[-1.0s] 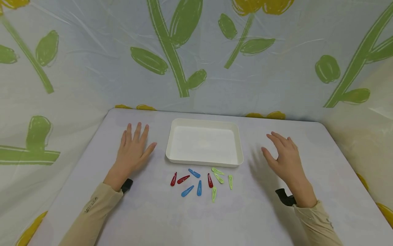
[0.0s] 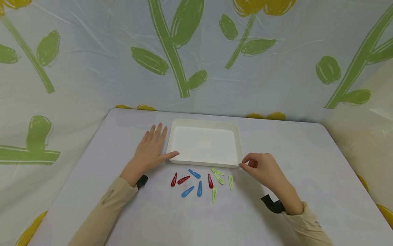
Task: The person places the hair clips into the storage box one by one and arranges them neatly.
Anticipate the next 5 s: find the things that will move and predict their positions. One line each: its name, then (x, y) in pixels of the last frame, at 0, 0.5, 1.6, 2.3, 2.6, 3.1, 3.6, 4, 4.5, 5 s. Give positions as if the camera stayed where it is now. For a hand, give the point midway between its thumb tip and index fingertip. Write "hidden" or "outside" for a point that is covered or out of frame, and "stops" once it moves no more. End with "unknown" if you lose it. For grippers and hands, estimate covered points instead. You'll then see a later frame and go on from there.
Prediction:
light green hair clip: (231, 182) (231, 182) (226, 181) (231, 188) (230, 189) (235, 191) (230, 178) (223, 159) (215, 137) (205, 124)
right hand: (243, 167) (237, 182) (231, 185) (234, 189) (232, 191) (233, 187) (229, 175) (225, 158) (217, 134) (207, 121)

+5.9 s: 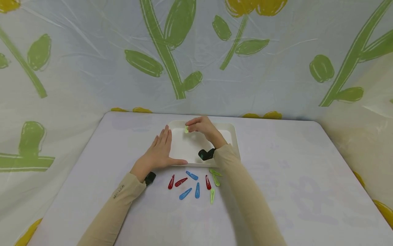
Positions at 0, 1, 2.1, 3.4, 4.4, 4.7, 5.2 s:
light green hair clip: (186, 130) (183, 137) stops
right hand: (187, 127) (184, 135) (183, 137) (183, 136) (186, 133) (189, 132) (199, 134)

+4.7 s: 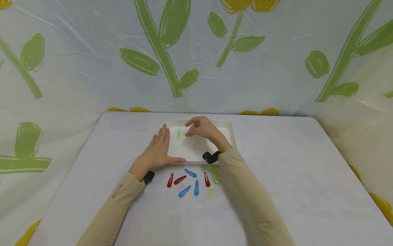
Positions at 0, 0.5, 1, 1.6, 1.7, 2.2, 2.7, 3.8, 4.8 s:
light green hair clip: (215, 178) (215, 178) (215, 178) (215, 178) (215, 178) hidden hidden hidden (203, 143)
right hand: (187, 130) (197, 132) (213, 144) (217, 172) (217, 175) (217, 181) (217, 181) (217, 174) (208, 148)

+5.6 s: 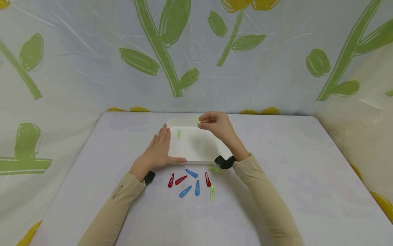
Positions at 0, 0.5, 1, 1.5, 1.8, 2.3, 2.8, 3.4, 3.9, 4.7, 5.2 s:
light green hair clip: (198, 121) (193, 119) (190, 123) (188, 128) (187, 132) (187, 134) stops
right hand: (199, 123) (194, 118) (190, 122) (189, 127) (189, 130) (189, 134) (188, 134) (190, 135) stops

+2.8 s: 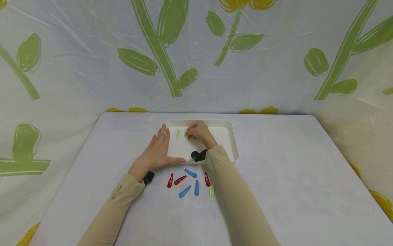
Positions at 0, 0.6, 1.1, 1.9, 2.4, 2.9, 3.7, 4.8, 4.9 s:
right hand: (187, 134) (189, 135) (188, 136) (189, 137) (190, 137) (190, 137) (197, 135) (208, 162) (209, 166)

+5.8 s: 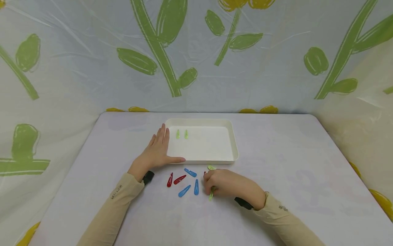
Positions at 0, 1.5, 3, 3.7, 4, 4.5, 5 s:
light green hair clip: (211, 194) (200, 184) (198, 157) (196, 139) (197, 132) (197, 126) (195, 125)
right hand: (212, 195) (207, 190) (199, 160) (198, 140) (199, 131) (198, 124) (195, 123)

